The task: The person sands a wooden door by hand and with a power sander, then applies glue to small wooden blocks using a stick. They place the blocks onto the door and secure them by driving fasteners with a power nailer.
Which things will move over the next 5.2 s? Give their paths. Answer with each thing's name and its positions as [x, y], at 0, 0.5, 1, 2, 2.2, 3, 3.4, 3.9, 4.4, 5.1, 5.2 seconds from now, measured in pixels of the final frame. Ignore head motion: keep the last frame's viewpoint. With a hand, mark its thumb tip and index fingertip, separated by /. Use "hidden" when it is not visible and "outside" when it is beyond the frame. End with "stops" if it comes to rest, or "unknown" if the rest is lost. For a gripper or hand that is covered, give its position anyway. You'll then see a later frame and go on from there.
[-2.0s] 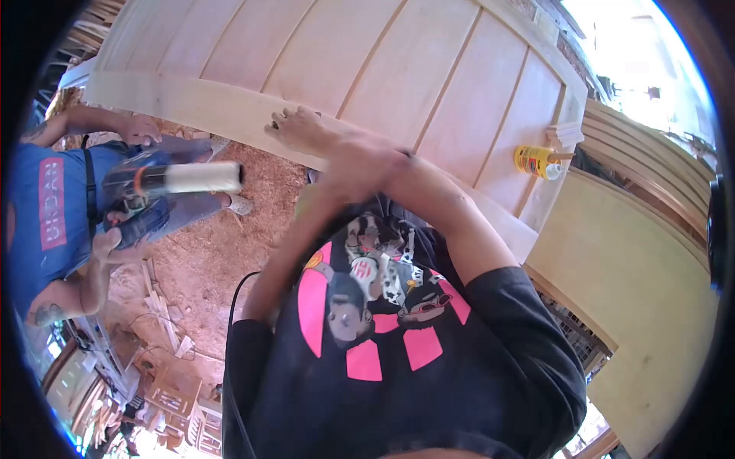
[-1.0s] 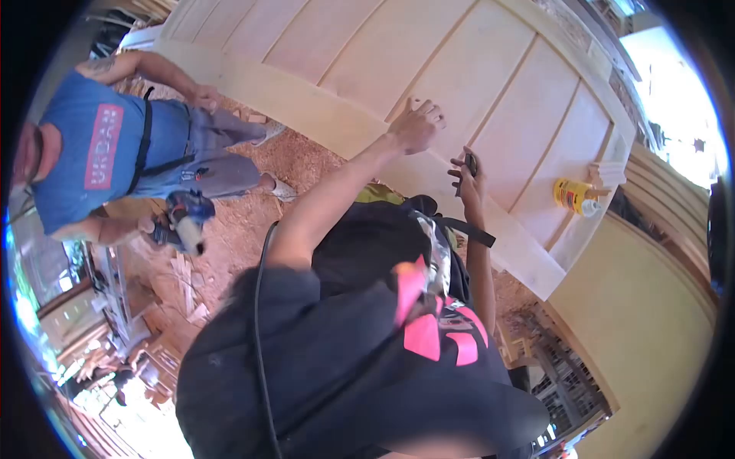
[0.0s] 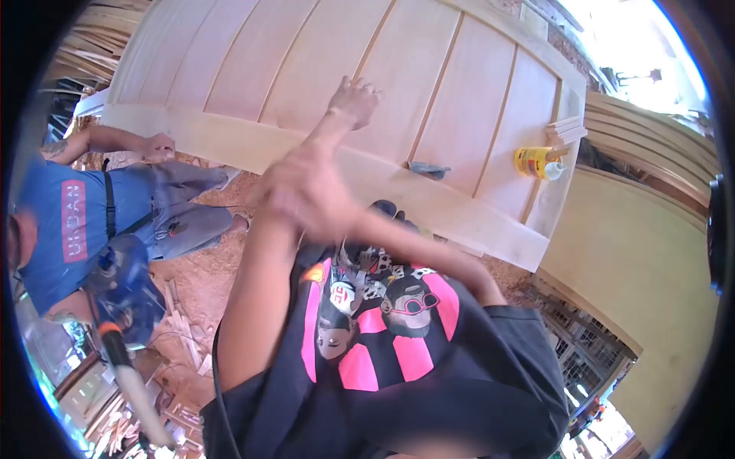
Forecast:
dark folded sandpaper: [427, 170] [420, 174] [427, 172] [503, 223] [509, 232] [510, 231] [503, 235] [586, 241] [586, 109] outside hidden
left hand: [363, 107]/[371, 102] [332, 198]/[335, 185] [339, 239]/[344, 221] [642, 282]/[649, 254] [649, 337]/[666, 324] [531, 213]/[530, 204] [504, 193]/[500, 177] [450, 161]/[440, 140] [446, 163]/[430, 148] [426, 165]/[408, 163] [428, 165]/[410, 163]
right hand: [289, 202]/[279, 181] [427, 171]/[432, 151] [423, 180]/[429, 171] [502, 226]/[509, 218] [499, 236]/[510, 224] [504, 237]/[514, 225] [503, 239]/[503, 228] [592, 238]/[590, 236] [595, 108]/[597, 107] outside [478, 5]/[479, 1]

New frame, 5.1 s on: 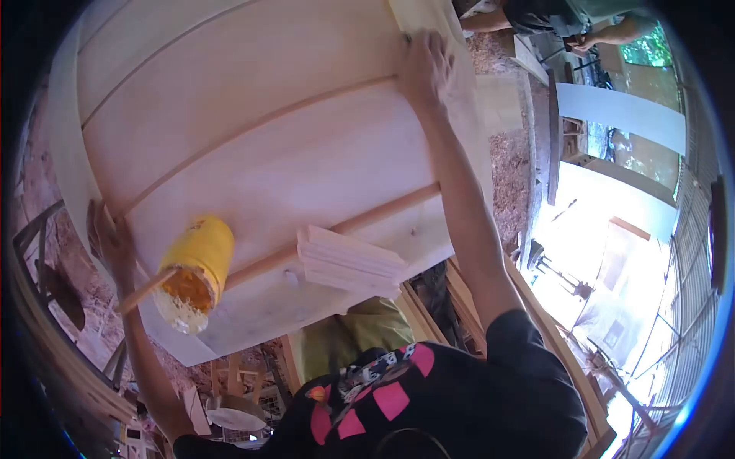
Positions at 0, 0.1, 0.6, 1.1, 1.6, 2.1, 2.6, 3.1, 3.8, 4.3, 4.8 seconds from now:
dark folded sandpaper: [407, 40] hidden hidden hidden hidden hidden [504, 145] hidden hidden hidden hidden
wooden glue stick: [146, 290] [146, 290] [146, 290] [146, 290] [146, 290] [146, 290] [146, 290] [146, 290] [146, 290] [146, 290] [179, 305]
small flat wooden block: [354, 249] [354, 249] [354, 249] [354, 249] [354, 249] [354, 249] [354, 249] [354, 249] [388, 279] [340, 354] [218, 361]
left hand: [117, 214]/[101, 199] [117, 216]/[101, 200] [120, 226]/[104, 207] [124, 232]/[111, 214] [124, 232]/[111, 212] [137, 238]/[114, 221] [219, 288]/[182, 269] [258, 344]/[187, 350] [342, 316]/[311, 292] [311, 349]/[332, 304] [210, 357]/[185, 338]
right hand: [409, 58]/[418, 57] [416, 79]/[427, 77] [394, 25]/[403, 9] outside outside [434, 153]/[440, 135] [501, 142]/[506, 137] [439, 160]/[444, 140] [390, 280]/[376, 263] [361, 370]/[353, 358] [185, 319]/[163, 286]

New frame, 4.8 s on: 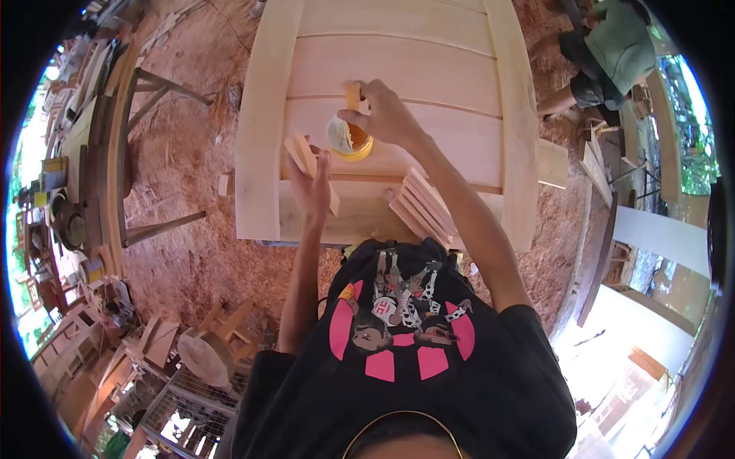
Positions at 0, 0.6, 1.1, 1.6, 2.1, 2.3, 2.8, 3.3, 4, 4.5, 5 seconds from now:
wooden glue stick: [353, 99] [385, 112] [436, 134] [397, 163] [378, 201] [399, 151] [386, 184] [372, 210] [367, 171] [377, 193] [378, 194]
small flat wooden block: [314, 173] [320, 161] [311, 170] [334, 174] [323, 162] [338, 169] [335, 166] [322, 156] [317, 153] [316, 145] [325, 145]
left hand: [324, 152]/[311, 140] [329, 138]/[318, 130] [282, 146]/[302, 131] [294, 140]/[314, 116] [284, 128]/[312, 114] [298, 130]/[319, 106] [295, 127]/[315, 100] [273, 122]/[305, 106] [270, 120]/[300, 101] [267, 113]/[301, 96] [277, 111]/[308, 91]
right hand: [351, 105]/[355, 85] [398, 100]/[399, 101] [485, 136]/[479, 128] [452, 208]/[450, 193] [434, 273]/[434, 263] [465, 230]/[467, 209] [445, 265]/[438, 246] [427, 289]/[421, 282] [432, 243]/[420, 226] [442, 281]/[434, 266] [449, 276]/[436, 261]

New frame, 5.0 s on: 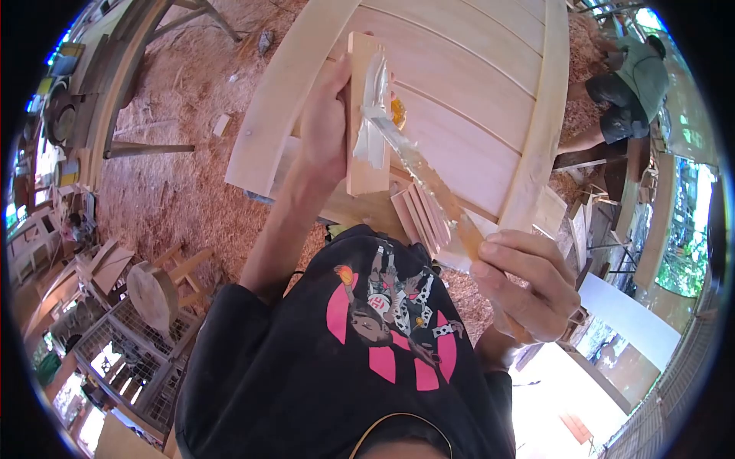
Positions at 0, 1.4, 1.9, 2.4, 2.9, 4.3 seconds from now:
wooden glue stick: [432, 184] [415, 123] [409, 116] stops
small flat wooden block: [369, 115] [321, 128] [410, 177] [482, 239] [521, 303] [454, 276]
left hand: [340, 60]/[378, 55] [292, 83]/[323, 73] [400, 155]/[404, 121] [476, 210]/[482, 201] [523, 296]/[522, 284] [530, 223]/[536, 206]
right hand: [474, 288]/[478, 270] [422, 127]/[425, 115] [418, 228]/[451, 189] [475, 291]/[474, 265] [522, 316]/[519, 300] [468, 278]/[465, 273]

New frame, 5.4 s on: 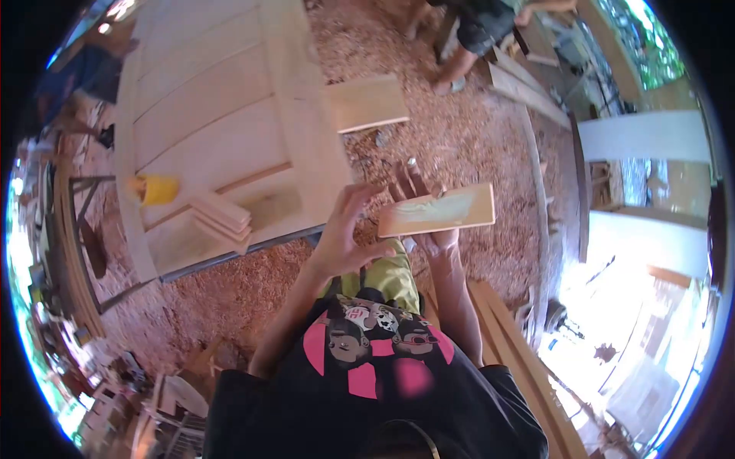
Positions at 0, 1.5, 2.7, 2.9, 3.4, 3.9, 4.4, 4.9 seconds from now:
small flat wooden block: [438, 211] [259, 139] [247, 152] [250, 157] [255, 157] [250, 160] [232, 159] [229, 145]
left hand: [398, 247]/[383, 186] [239, 162]/[233, 137] [219, 158]/[221, 156] [221, 154]/[223, 162] [227, 153]/[220, 164] [216, 161]/[217, 165] [200, 158]/[204, 156] [219, 131]/[211, 131]
right hand: [454, 198]/[439, 194] [310, 140]/[313, 102] [272, 140]/[282, 127] [273, 138]/[286, 138] [277, 160]/[281, 141] [281, 160]/[282, 138] [269, 158]/[270, 133] [245, 168]/[251, 146]

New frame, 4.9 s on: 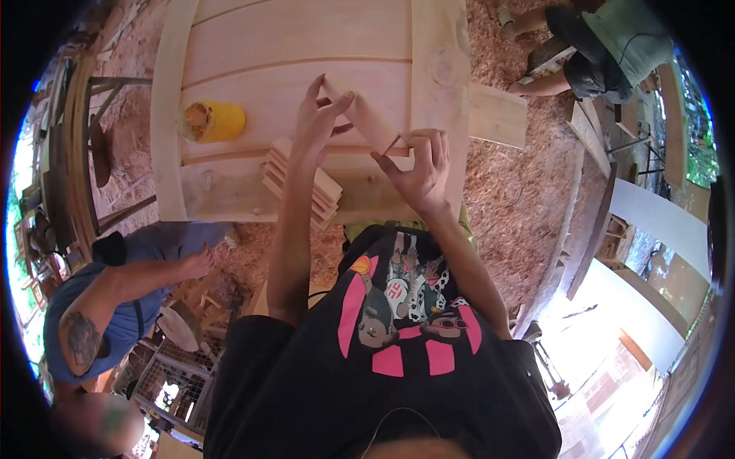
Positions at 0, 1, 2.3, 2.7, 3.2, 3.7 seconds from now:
small flat wooden block: [361, 115] [368, 116] [386, 134] [380, 134] [373, 135] [373, 136]
left hand: [351, 91]/[325, 78] [363, 89]/[340, 73] [375, 145]/[398, 123] [349, 143]/[366, 112] [340, 141]/[352, 121] [338, 142]/[351, 121]
right hand: [377, 156]/[403, 139] [411, 150]/[413, 144] [481, 174]/[490, 165] [436, 152]/[442, 137] [401, 150]/[400, 126] [404, 148]/[400, 125]

